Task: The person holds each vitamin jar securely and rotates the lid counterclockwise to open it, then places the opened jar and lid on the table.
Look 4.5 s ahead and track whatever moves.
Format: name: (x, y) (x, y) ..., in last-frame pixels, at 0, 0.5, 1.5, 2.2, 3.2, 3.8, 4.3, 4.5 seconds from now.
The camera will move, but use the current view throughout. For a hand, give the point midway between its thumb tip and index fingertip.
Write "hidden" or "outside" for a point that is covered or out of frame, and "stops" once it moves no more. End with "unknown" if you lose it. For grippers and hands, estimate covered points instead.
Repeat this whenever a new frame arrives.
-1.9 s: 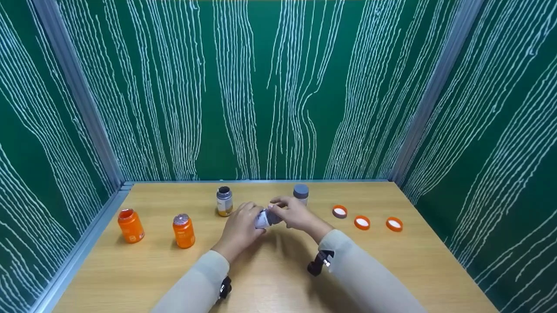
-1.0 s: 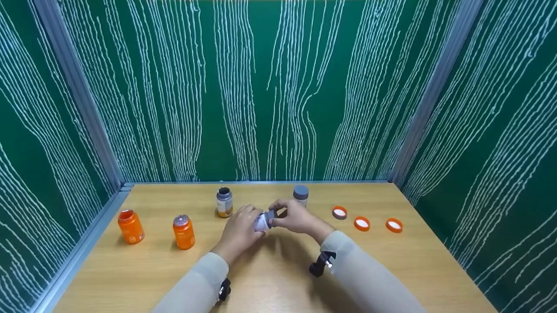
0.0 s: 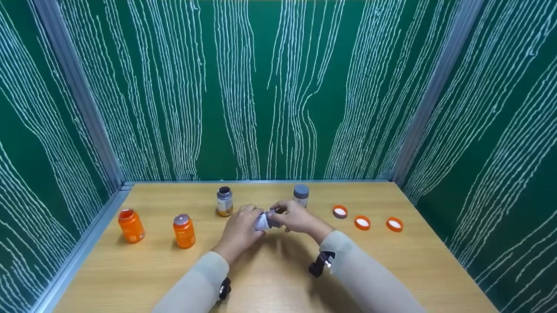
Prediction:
vitamin jar with white label: (261, 223) (262, 222) (244, 221) (228, 220) (227, 215) stops
gray lid with orange rim: (272, 218) (275, 217) (309, 213) (329, 226) (334, 225) stops
left hand: (276, 220) (277, 220) (257, 219) (239, 215) (243, 198) (278, 202) (288, 207) (288, 210)
right hand: (280, 212) (283, 217) (313, 215) (340, 227) (327, 201) (314, 187) stops

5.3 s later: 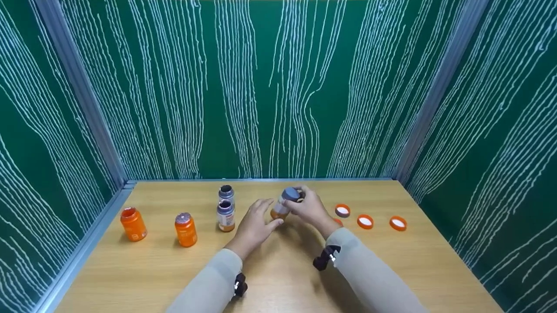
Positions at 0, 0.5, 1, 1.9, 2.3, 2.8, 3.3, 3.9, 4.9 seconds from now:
vitamin jar with white label: (282, 207) (271, 212) (264, 214) (266, 219) stops
gray lid with orange rim: (291, 194) (281, 199) (276, 205) (280, 213) stops
left hand: (288, 207) (286, 208) (281, 212) (282, 216) stops
right hand: (299, 193) (289, 198) (283, 204) stops

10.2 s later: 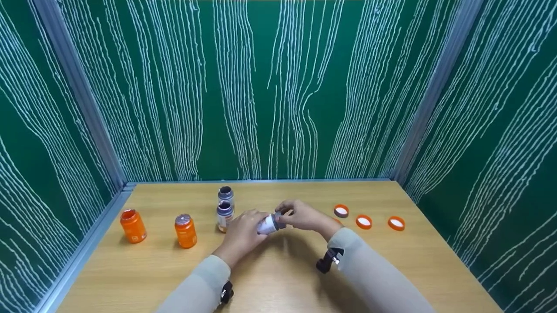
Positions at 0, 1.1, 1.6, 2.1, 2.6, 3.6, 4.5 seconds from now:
gray lid with orange rim: (278, 220) (281, 219) (280, 218) (281, 217) (282, 217) (290, 209) (313, 209)
right hand: (286, 216) (287, 213) (288, 218) (287, 208) (289, 215) (296, 207) (325, 210)

